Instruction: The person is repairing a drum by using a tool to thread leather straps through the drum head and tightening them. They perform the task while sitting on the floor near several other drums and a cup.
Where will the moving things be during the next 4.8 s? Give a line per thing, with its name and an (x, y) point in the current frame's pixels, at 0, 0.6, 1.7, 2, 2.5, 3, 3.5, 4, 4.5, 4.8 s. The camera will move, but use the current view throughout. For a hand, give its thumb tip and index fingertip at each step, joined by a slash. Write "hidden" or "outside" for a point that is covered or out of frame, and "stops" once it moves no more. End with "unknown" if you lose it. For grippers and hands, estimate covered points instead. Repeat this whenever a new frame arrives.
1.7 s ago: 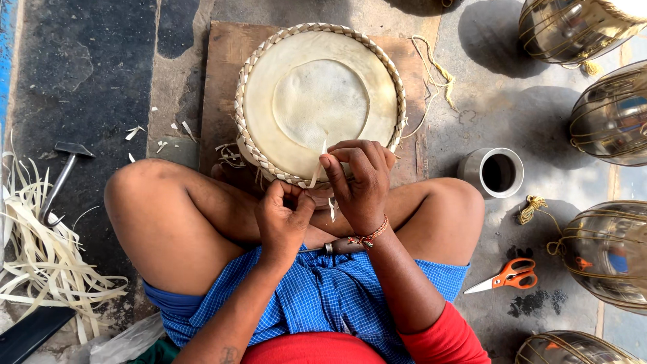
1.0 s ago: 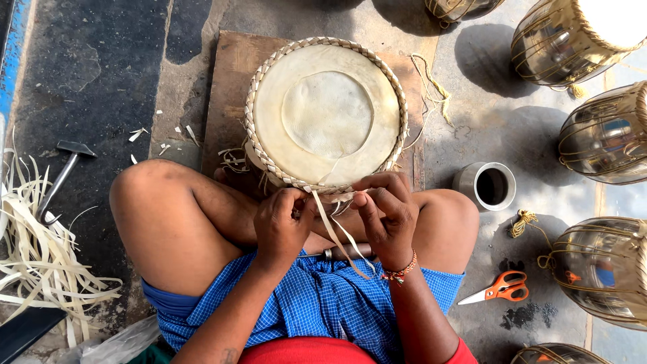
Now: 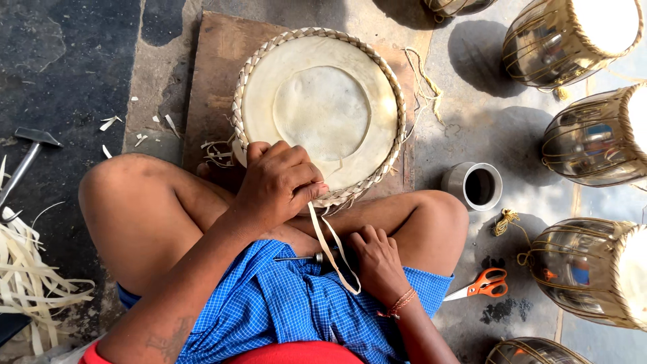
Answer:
metal drum with braided hide head: (319, 116) (322, 110) (325, 103) (335, 105) (331, 110) (331, 110) (331, 110) (331, 110) (336, 110) (341, 106)
awl with dark wooden handle: (330, 258) (480, 169) (312, 134) (326, 126) (326, 126) (326, 126) (326, 126) (326, 126) (330, 119) (331, 115)
thin cream leather strap: (332, 258) (321, 234) (311, 210) (310, 241) (311, 220) (315, 222) (314, 247) (316, 248) (316, 255) (320, 254)
left hand: (333, 189)/(320, 180) (321, 152)/(310, 152) (306, 146)/(301, 143) (309, 175)/(292, 177) (303, 264)/(313, 241) (308, 249)/(307, 242) (295, 204)/(297, 197) (299, 204)/(298, 198) (304, 202)/(303, 198) (302, 200)/(304, 183)
right hand: (348, 256)/(349, 243) (570, 147)/(531, 131) (329, 89)/(318, 118) (340, 120)/(350, 106) (309, 266)/(311, 256) (323, 250)/(332, 250) (343, 254)/(344, 246) (345, 231)/(346, 220) (320, 90)/(322, 69) (316, 107)/(329, 79)

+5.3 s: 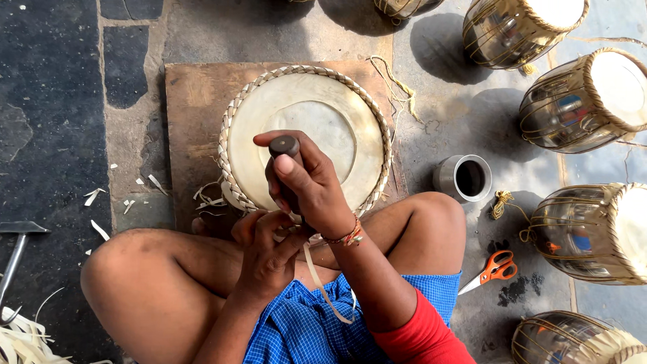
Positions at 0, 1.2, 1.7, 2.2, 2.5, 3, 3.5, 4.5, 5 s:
metal drum with braided hide head: (305, 147) (302, 153) (294, 145) (305, 153) (309, 154) (311, 153) (307, 152) (340, 156) (319, 160)
awl with dark wooden handle: (287, 172) (280, 158) (324, 100) (363, 203) (356, 202) (357, 201) (358, 199) (341, 167) (367, 174)
thin cream leather strap: (323, 291) (319, 291) (322, 288) (324, 295) (326, 296) (325, 294) (324, 294) (355, 269) (345, 275)
left hand: (300, 237)/(317, 227) (304, 233)/(319, 226) (296, 230)/(318, 228) (301, 241)/(293, 218) (314, 216)/(297, 214) (313, 210)/(297, 205) (313, 205)/(297, 200) (324, 205)/(315, 197) unknown
right hand: (282, 160)/(260, 145) (260, 121)/(231, 113) (308, 60)/(290, 37) (338, 205)/(349, 176) (338, 205)/(349, 180) (340, 203)/(350, 181) (339, 201)/(350, 179) (334, 188)/(344, 166) (337, 198)/(339, 166)

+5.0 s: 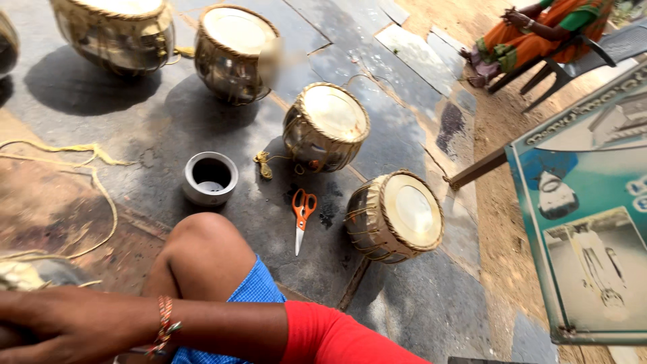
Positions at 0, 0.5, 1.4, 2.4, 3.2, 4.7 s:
awl with dark wooden handle: outside outside outside outside (187, 354) hidden
right hand: outside outside outside outside/(170, 354) (216, 360)/(185, 334) unknown

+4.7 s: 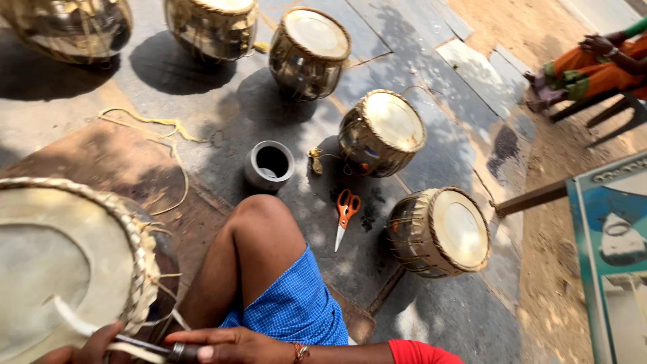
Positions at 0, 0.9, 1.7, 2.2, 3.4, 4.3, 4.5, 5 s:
metal drum with braided hide head: hidden outside outside outside outside (7, 324) (11, 325) (15, 325)
awl with dark wooden handle: hidden outside outside outside outside (266, 338) (205, 340) (170, 349)

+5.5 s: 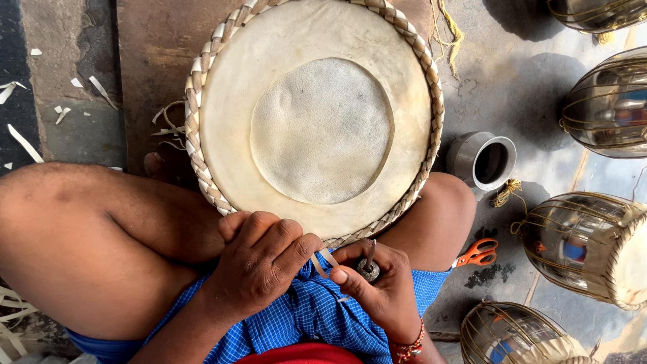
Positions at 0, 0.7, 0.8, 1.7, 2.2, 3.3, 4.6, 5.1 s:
metal drum with braided hide head: (314, 119) (310, 120) (310, 123) (302, 125) (279, 139) (277, 145) (266, 115) (277, 120)
awl with dark wooden handle: (368, 270) (364, 273) (355, 276) (405, 214) (367, 290) (376, 222) (377, 191) (359, 197)
thin cream leather strap: (321, 261) (321, 261) (321, 258) (309, 157) (330, 143) (308, 46) (299, 8) (291, 4)
left hand: (306, 251)/(316, 239) (311, 248)/(320, 239) (311, 248)/(321, 241) (312, 104)/(301, 92) (332, 18)/(297, 39) (315, 82)/(304, 76) (319, 65)/(302, 66) (311, 50)/(296, 60)
right hand: (335, 267)/(339, 268) (324, 272)/(337, 263) (316, 276)/(324, 265) (388, 207)/(404, 190) (357, 323)/(363, 254) (365, 237)/(385, 195) (365, 211)/(380, 170) (360, 205)/(361, 156)

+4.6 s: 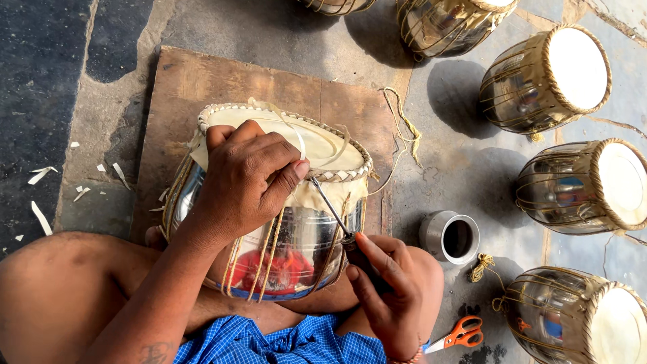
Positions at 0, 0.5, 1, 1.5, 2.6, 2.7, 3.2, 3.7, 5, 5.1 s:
metal drum with braided hide head: (273, 200) (281, 203) (279, 210) (282, 200) (295, 217) (297, 217) (319, 243) (317, 237) (298, 222) (297, 222)
awl with dark wooden handle: (359, 255) (345, 260) (325, 245) (328, 254) (337, 335) stops
thin cream leather strap: (295, 136) (290, 135) (280, 141) (306, 157) (396, 356) outside (285, 241) (315, 225) (297, 172) (297, 173)
left hand: (308, 168)/(297, 168) (303, 160)/(294, 165) (290, 161)/(281, 164) (321, 193)/(311, 187) (313, 260)/(322, 250) (316, 254)/(314, 243) (337, 283)/(337, 257) (349, 305)/(344, 264) (313, 267)/(303, 265) (311, 266)/(301, 265)
right hand: (351, 272)/(359, 237) (345, 266)/(345, 228) (333, 258)/(345, 219) (308, 267)/(333, 240) outside outside (330, 285)/(323, 269) (333, 298)/(327, 281) (353, 278)/(353, 271) (352, 279)/(353, 272)

